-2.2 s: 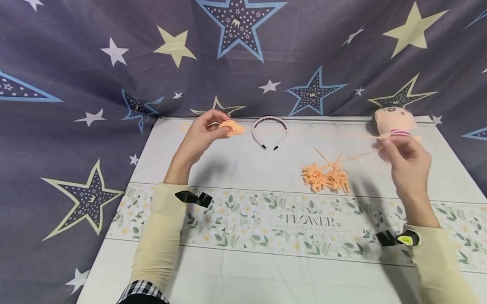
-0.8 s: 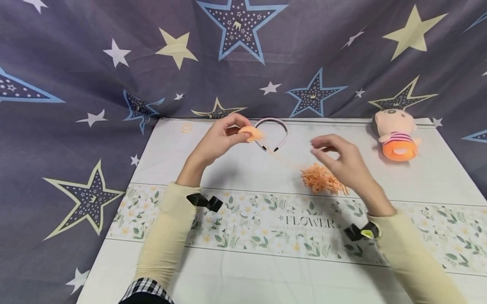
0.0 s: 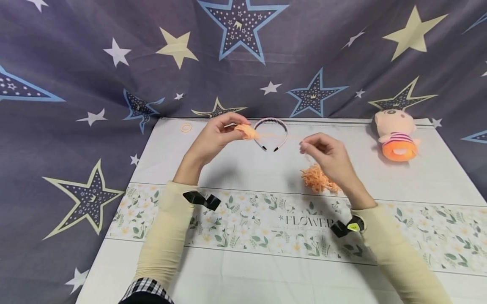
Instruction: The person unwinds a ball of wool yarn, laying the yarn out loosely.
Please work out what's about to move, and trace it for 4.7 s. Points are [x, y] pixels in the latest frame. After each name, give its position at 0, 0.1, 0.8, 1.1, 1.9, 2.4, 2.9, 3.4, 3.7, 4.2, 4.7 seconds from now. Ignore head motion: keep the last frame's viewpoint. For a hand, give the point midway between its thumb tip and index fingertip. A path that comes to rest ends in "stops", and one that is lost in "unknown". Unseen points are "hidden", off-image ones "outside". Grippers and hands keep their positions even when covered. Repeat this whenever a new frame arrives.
orange wool yarn: [247, 132] [244, 133] [226, 131] [226, 129] [240, 131] [254, 133] [257, 134] [246, 128] [244, 125] [238, 123] [237, 123]
left hand: [244, 129] [240, 129] [223, 128] [221, 126] [235, 129] [250, 131] [252, 131] [241, 126] [237, 124] [233, 122] [230, 120]
right hand: [297, 145] [309, 141] [394, 137] [413, 142] [354, 165] [295, 146] [266, 155] [308, 146] [344, 149] [390, 163] [389, 167]

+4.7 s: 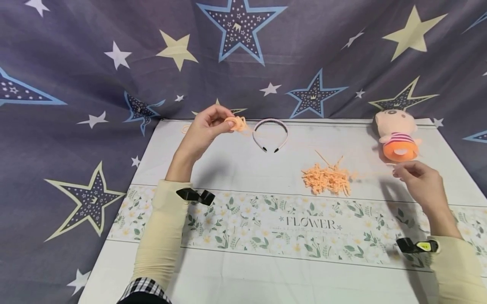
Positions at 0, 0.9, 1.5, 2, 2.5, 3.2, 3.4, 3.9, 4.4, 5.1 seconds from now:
orange wool yarn: [237, 124] [250, 127] [248, 125] [235, 123] [229, 121] [230, 121] [232, 122] [241, 124] [248, 127] [235, 123]
left hand: [229, 121] [243, 124] [240, 123] [229, 120] [223, 120] [225, 119] [227, 120] [237, 122] [243, 124] [230, 121]
right hand: [390, 167] [308, 144] [282, 153] [349, 146] [411, 158] [385, 176] [375, 175] [321, 148] [260, 149] [319, 146]

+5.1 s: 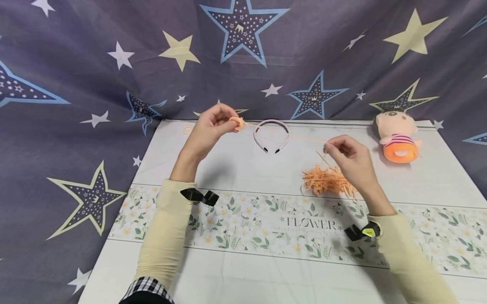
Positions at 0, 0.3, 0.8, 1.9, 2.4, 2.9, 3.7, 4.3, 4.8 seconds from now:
orange wool yarn: [237, 123] [237, 123] [237, 120] [223, 114] [229, 119] [232, 123] [250, 127] [250, 124] [242, 127]
left hand: [232, 121] [230, 120] [228, 120] [219, 111] [226, 118] [227, 119] [244, 124] [242, 121] [232, 119]
right hand: [320, 146] [353, 149] [383, 155] [431, 163] [428, 163] [393, 174] [273, 141] [278, 147] [318, 148]

